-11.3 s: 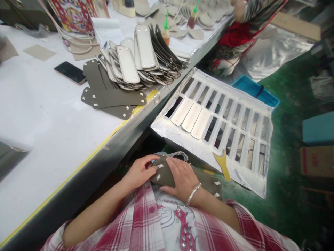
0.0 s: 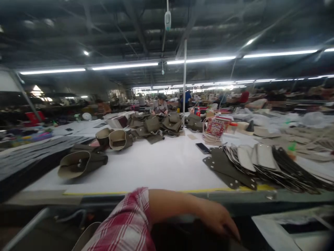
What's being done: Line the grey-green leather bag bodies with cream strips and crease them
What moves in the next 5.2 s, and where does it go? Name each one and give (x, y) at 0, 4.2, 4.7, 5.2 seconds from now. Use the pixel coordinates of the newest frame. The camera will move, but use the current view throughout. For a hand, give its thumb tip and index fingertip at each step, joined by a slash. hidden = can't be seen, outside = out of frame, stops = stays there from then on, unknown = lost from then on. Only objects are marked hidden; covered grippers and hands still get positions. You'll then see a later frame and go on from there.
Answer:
open grey-green leather bag body: (196, 238) outside outside outside
left hand: (224, 235)/(239, 240) outside outside outside

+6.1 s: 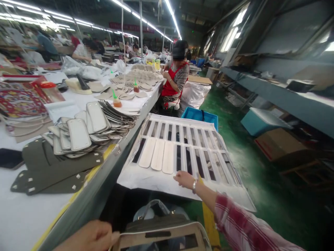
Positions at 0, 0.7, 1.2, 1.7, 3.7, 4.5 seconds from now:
open grey-green leather bag body: (159, 237) (161, 224) stops
bag lining with cream base strip: (147, 152) (147, 152) (150, 148) (149, 148) (149, 144) (136, 141)
left hand: (117, 230)/(109, 245) (148, 165)/(149, 159) (147, 159)/(150, 159) (146, 158)/(147, 154) (147, 148)/(146, 147) (131, 144)/(133, 144)
right hand: (174, 176)/(175, 179) (168, 191)/(161, 179) (165, 183)/(159, 178) (166, 186)/(161, 176) (172, 188)/(163, 172) (167, 189)/(157, 177)

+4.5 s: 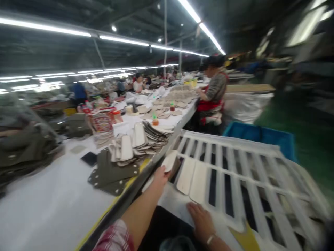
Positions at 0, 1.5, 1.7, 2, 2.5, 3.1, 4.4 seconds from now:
bag lining with cream base strip: (170, 161) outside outside outside outside outside outside
right hand: (204, 234)/(190, 210) outside outside outside outside outside outside

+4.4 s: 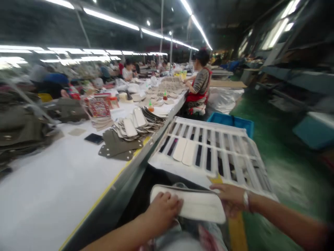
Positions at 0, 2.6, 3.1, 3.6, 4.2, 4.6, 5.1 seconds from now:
open grey-green leather bag body: (187, 195) (188, 206) (190, 203) (181, 206) (182, 202) (183, 203) (186, 190)
bag lining with cream base strip: (189, 205) (186, 200) (188, 199) (181, 200) (179, 201) (180, 200) (181, 196)
left hand: (177, 226)/(182, 202) (176, 213)/(184, 202) (170, 219)/(171, 216) (177, 214)/(176, 212) (167, 218)/(169, 209) (148, 191)/(153, 191) (168, 185)/(165, 186)

